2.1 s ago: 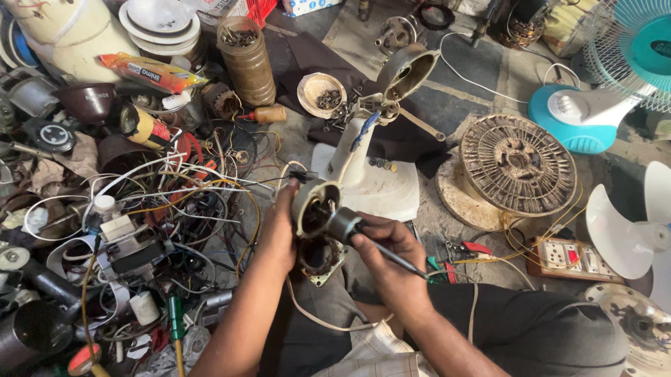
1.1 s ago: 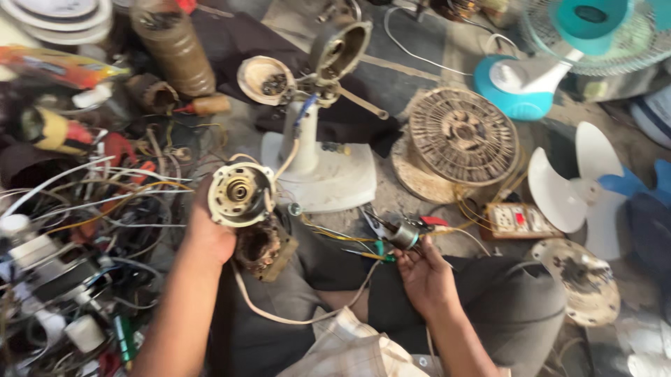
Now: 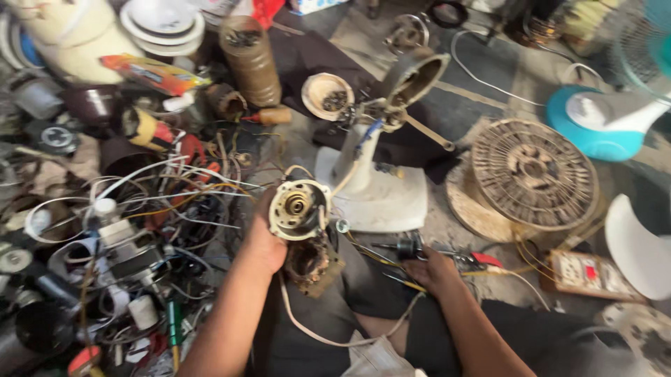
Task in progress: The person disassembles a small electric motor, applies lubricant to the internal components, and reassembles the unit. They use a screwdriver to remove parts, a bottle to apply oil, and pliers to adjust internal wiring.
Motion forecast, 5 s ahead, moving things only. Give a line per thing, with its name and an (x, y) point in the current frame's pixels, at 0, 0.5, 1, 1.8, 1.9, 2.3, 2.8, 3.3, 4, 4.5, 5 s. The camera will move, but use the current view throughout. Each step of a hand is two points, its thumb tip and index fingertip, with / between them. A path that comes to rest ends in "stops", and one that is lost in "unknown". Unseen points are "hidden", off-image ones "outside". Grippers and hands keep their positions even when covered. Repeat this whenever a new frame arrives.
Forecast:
round metal motor end housing: (299, 209) (307, 209) (315, 206) (280, 208) (282, 208) (287, 207) (295, 206) (302, 206) (331, 196) (334, 229) (330, 232)
square stator with copper windings: (312, 267) (318, 263) (323, 260) (299, 265) (302, 264) (307, 263) (314, 262) (321, 260) (333, 248) hidden hidden
small oil bottle with red nozzle: (273, 115) (273, 115) (273, 115) (273, 115) (273, 115) (273, 115) (273, 115) (273, 115) (273, 115) (277, 107) (282, 125)
left hand: (274, 188)/(295, 187) (279, 185)/(301, 185) (288, 182)/(310, 183) (260, 191)/(274, 185) unknown
right hand: (424, 246)/(413, 253) (424, 259)/(423, 255) (456, 263)/(418, 254) (607, 314)/(611, 305) outside outside outside outside (434, 170)/(438, 152) (290, 112)/(278, 89) (279, 124)/(287, 114)

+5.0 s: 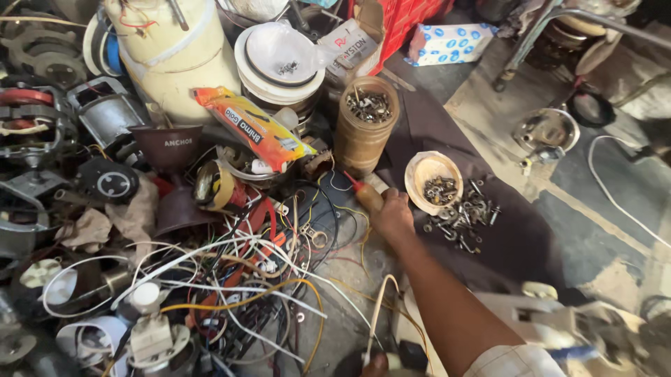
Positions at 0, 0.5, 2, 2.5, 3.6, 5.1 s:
round metal motor end housing: outside outside (423, 371) (421, 376) (424, 373) (417, 374)
small oil bottle with red nozzle: (368, 197) (361, 202) outside outside outside outside
left hand: (367, 326)/(395, 336) (360, 333)/(390, 343) (393, 341)/(427, 338) (391, 342)/(433, 348) (395, 340)/(428, 340) (396, 349)/(422, 339)
right hand: (372, 207)/(382, 195) (370, 213)/(381, 192) outside outside outside outside

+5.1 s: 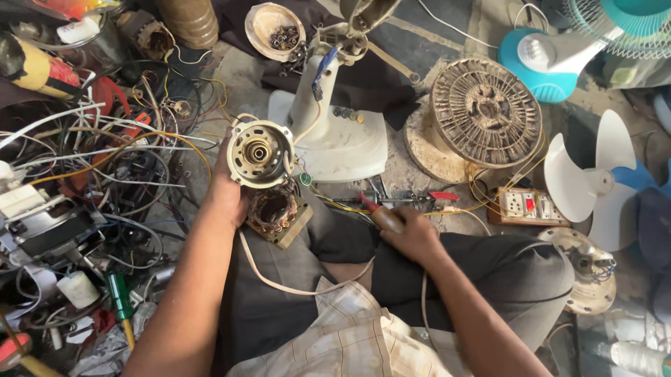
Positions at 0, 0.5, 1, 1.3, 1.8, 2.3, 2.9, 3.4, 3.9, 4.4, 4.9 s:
round metal motor end housing: (260, 154) (260, 155) (261, 154) (261, 156) (263, 158) (270, 157) (286, 164) (300, 176) (297, 183) (292, 183) (303, 185)
square stator with copper windings: (277, 214) (278, 214) (278, 213) (278, 215) (281, 219) (296, 217) (327, 227) (331, 217) (333, 213) stops
small oil bottle with red nozzle: (386, 219) (371, 223) (381, 205) (412, 167) stops
left hand: (229, 132)/(259, 129) (229, 132)/(260, 130) (228, 130)/(261, 130) (230, 132)/(262, 131) (230, 134)/(266, 136) (232, 133)/(251, 130) (277, 138)/(277, 138) (293, 162)/(285, 151) (284, 174)/(279, 159) (280, 161)/(279, 169) (298, 170)/(283, 165)
right hand: (384, 235)/(395, 211) (367, 234)/(377, 216) (384, 214)/(385, 204) (400, 181)/(416, 161) (402, 195)/(419, 184) (295, 253)/(306, 195) (337, 266)/(331, 202) (336, 252)/(338, 190) (330, 238)/(339, 192) (350, 205)/(337, 194) (357, 195)/(338, 195)

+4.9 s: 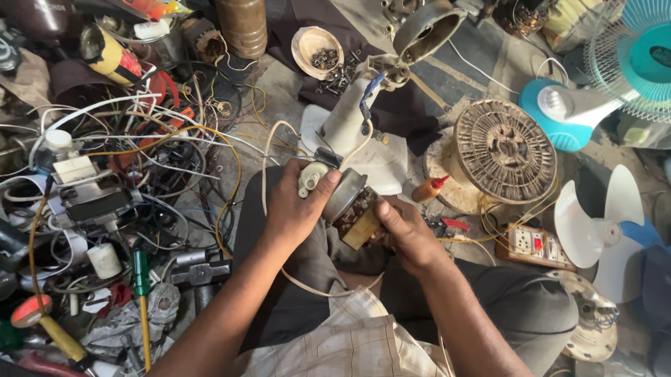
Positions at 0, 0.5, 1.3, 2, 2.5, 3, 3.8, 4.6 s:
round metal motor end housing: (335, 191) (337, 193) (358, 179) (341, 179) (326, 177) (332, 179) (378, 191) (359, 183)
square stator with copper windings: (359, 219) (364, 218) (385, 208) (386, 205) (382, 207) (385, 212) (416, 222) (414, 224)
left hand: (334, 177)/(318, 171) (329, 175)/(316, 171) (361, 161)/(340, 156) (337, 163)/(332, 158) (309, 163)/(320, 153) (311, 168)/(323, 151) (369, 190)/(354, 141) (338, 171)/(343, 139)
right hand: (385, 205)/(363, 206) (380, 207)/(367, 202) (415, 211)/(379, 191) (389, 228)/(382, 183) (375, 249)/(391, 180) (372, 259)/(397, 185) (406, 264)/(414, 188) (411, 269)/(417, 189)

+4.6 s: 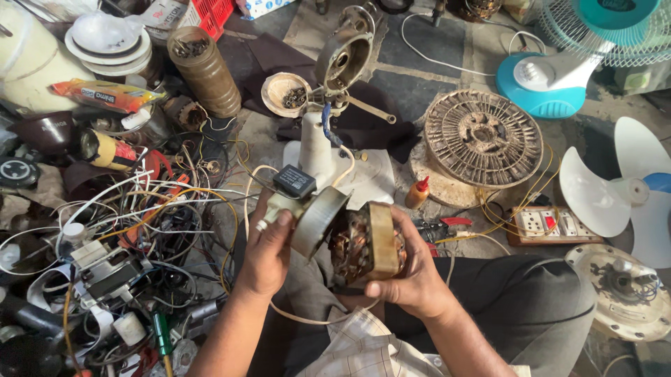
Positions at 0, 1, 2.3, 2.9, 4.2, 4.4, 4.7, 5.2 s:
round metal motor end housing: (311, 218) (315, 232) (343, 280) (360, 257) (344, 240) (338, 240) (340, 232) (342, 225)
square stator with copper windings: (370, 245) (361, 254) (391, 287) (388, 271) (384, 240) (378, 237) (378, 233) (379, 227)
left hand: (283, 213)/(291, 180) (297, 236)/(293, 199) (325, 240)/(344, 231) (351, 229)/(356, 220) (345, 261)/(327, 210) (341, 248)/(321, 202) (336, 230)/(324, 193) (336, 216)/(326, 187)
right hand: (369, 291)/(373, 209) (366, 302)/(367, 210) (417, 322)/(385, 244) (409, 304)/(384, 233) (388, 271)/(393, 211) (381, 270)/(387, 207) (378, 257)/(388, 201) (379, 249)/(389, 198)

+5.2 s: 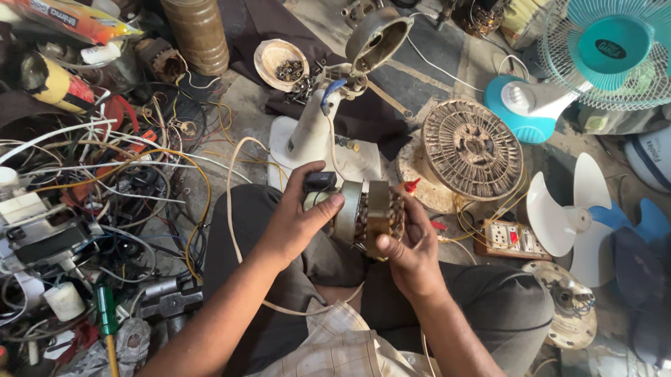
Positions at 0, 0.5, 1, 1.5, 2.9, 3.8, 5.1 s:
round metal motor end housing: (341, 209) (344, 207) (365, 187) (369, 193) (351, 209) (386, 208) (379, 189)
square stator with copper windings: (381, 217) (382, 214) (407, 201) (409, 206) (394, 215) (429, 214) (458, 189)
left hand: (339, 199)/(327, 168) (343, 201)/(327, 164) (331, 190)/(331, 154) (358, 210)/(331, 157) (322, 195)/(341, 201) (388, 243)/(372, 196) (340, 183)/(341, 143)
right hand: (383, 239)/(391, 190) (382, 236)/(395, 189) (421, 203)/(407, 182) (427, 209)/(410, 190) (406, 226)/(399, 186) (440, 209)/(414, 192) (509, 190)/(464, 152)

